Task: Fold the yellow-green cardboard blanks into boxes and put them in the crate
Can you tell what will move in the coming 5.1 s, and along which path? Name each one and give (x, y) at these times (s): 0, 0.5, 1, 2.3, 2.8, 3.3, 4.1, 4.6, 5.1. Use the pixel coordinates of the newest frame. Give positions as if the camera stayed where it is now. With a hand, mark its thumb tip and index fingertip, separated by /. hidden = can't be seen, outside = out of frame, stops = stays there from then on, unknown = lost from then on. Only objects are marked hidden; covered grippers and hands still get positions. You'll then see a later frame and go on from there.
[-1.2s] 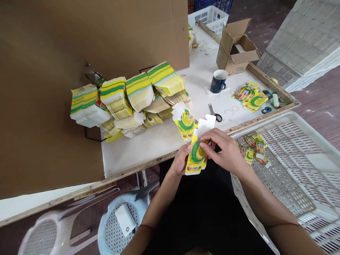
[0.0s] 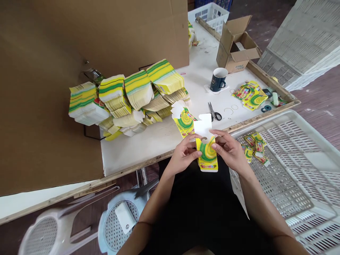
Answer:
yellow-green cardboard box blank: (207, 149) (207, 148) (210, 150) (216, 152) (262, 134) (278, 166) stops
yellow-green cardboard box blank: (184, 120) (184, 120) (184, 120) (184, 120) (186, 118) (198, 123) (200, 131) (210, 146) (216, 151)
left hand: (205, 153)/(202, 139) (207, 155)/(201, 143) (208, 153)/(203, 138) (216, 154)/(208, 141) (200, 139)/(195, 124) (192, 138)/(184, 122) (197, 136)/(191, 130) (207, 150)/(202, 138) (214, 157)/(209, 135)
right hand: (212, 144)/(209, 133) (212, 143)/(209, 140) (228, 135)/(218, 130) (220, 143)/(222, 139) (256, 129)/(258, 125) (210, 130)/(211, 126) (204, 140)/(206, 143) (216, 141)/(212, 135) (226, 139)/(223, 129)

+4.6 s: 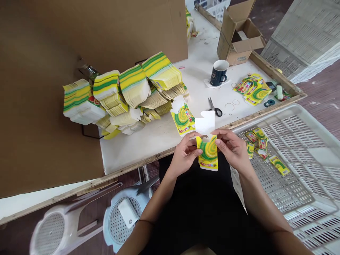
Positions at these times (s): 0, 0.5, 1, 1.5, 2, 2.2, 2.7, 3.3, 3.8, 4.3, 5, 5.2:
yellow-green cardboard box blank: (207, 146) (213, 151) (212, 150) (211, 149) (224, 147) (261, 134) hidden hidden hidden hidden hidden hidden
yellow-green cardboard box blank: (183, 118) (183, 118) (183, 118) (183, 118) (183, 118) (185, 118) (200, 122) (192, 129) (190, 137) (198, 133) (211, 151) (212, 152)
left hand: (205, 149)/(200, 137) (213, 157)/(208, 133) (211, 151)/(212, 135) (212, 150)/(208, 133) (212, 150)/(214, 134) (196, 136)/(189, 118) (199, 139)/(195, 124) (188, 134)/(186, 119) (187, 141)/(197, 128) (199, 140)/(183, 124) (211, 156)/(205, 139) (211, 156)/(209, 135)
right hand: (215, 140)/(212, 134) (226, 137)/(223, 126) (214, 143)/(213, 133) (214, 143)/(214, 131) (233, 138)/(235, 135) (247, 132)/(257, 127) (210, 127)/(212, 124) (207, 134)/(209, 130) (202, 141)/(203, 138) (208, 141)/(209, 138) (219, 144)/(215, 146) (222, 141)/(220, 133)

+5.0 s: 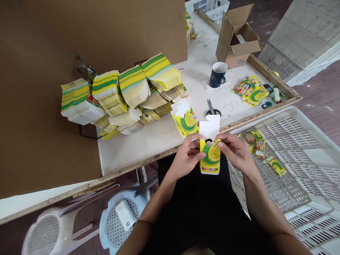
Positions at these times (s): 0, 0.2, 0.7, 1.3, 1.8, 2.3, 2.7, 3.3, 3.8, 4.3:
yellow-green cardboard box blank: (210, 150) (211, 151) (211, 151) (213, 151) (213, 150) (217, 153) (261, 130) hidden hidden hidden
yellow-green cardboard box blank: (185, 119) (185, 119) (185, 119) (185, 119) (185, 119) (185, 119) (187, 121) (202, 121) (197, 135) (200, 131)
left hand: (210, 155)/(204, 137) (210, 154)/(207, 133) (210, 152)/(211, 135) (213, 154)/(211, 137) (213, 151)/(209, 135) (216, 152)/(217, 139) (199, 138)/(192, 123) (193, 134)/(189, 121) (197, 139)/(205, 136) (200, 141)/(187, 123)
right hand: (217, 143)/(214, 144) (220, 140)/(219, 132) (212, 146)/(213, 134) (214, 147)/(213, 131) (223, 141)/(220, 140) (220, 143)/(221, 138) (251, 129)/(252, 125) (208, 127)/(211, 124) (206, 139)/(206, 135) (207, 139)/(210, 130)

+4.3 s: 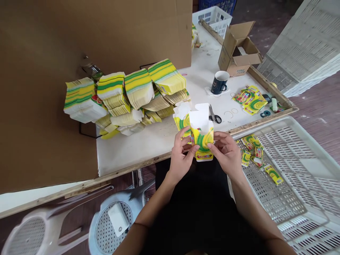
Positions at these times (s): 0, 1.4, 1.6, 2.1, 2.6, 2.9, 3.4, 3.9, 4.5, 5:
yellow-green cardboard box blank: (202, 136) (218, 157) (220, 158) (228, 163) (249, 172) (260, 177) stops
yellow-green cardboard box blank: (183, 120) (183, 120) (183, 120) (183, 120) (191, 123) (200, 129) (200, 137) (201, 138) (211, 147) (218, 157)
left hand: (201, 146)/(189, 128) (212, 159)/(213, 141) (213, 159)/(213, 141) (219, 163)/(217, 148) (203, 142)/(200, 129) (209, 148)/(210, 136) (195, 142)/(200, 131) (198, 142)/(201, 140) (208, 153)/(204, 137) (213, 163)/(206, 139)
right hand: (208, 144)/(211, 135) (217, 149)/(217, 141) (216, 153)/(216, 141) (226, 150)/(227, 146) unknown

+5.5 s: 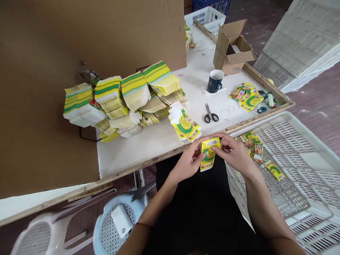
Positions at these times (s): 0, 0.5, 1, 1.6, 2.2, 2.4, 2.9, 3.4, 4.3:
yellow-green cardboard box blank: (209, 153) (211, 152) (224, 153) hidden hidden hidden hidden hidden hidden
yellow-green cardboard box blank: (184, 123) (184, 123) (184, 123) (195, 128) (190, 137) (189, 136) (201, 140) (207, 153) (211, 157)
left hand: (209, 154)/(211, 139) (211, 154)/(208, 137) (207, 147)/(212, 138) (193, 142)/(187, 129) (190, 144)/(198, 138) (190, 140)/(193, 136) (204, 154)/(195, 133) (211, 162)/(203, 146) (211, 159)/(210, 142)
right hand: (213, 148)/(211, 138) (214, 144)/(212, 134) (236, 140)/(237, 137) (207, 130)/(208, 127) (201, 144)/(200, 140) (199, 146)/(200, 146) (208, 146)/(210, 130) (213, 149)/(210, 146) (214, 151)/(212, 142)

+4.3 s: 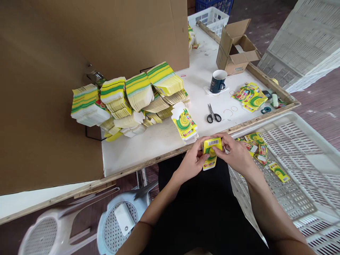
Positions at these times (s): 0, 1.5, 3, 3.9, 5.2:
yellow-green cardboard box blank: (184, 122) (200, 129) (210, 153) (213, 155) hidden
left hand: (211, 155)/(211, 138) (191, 139)/(183, 123) (211, 159)/(204, 144) (213, 157)/(211, 140) (199, 145)/(187, 125)
right hand: (215, 148)/(213, 138) (213, 133)/(213, 130) (216, 145)/(214, 148) (215, 150)/(215, 139) (252, 137)/(251, 133)

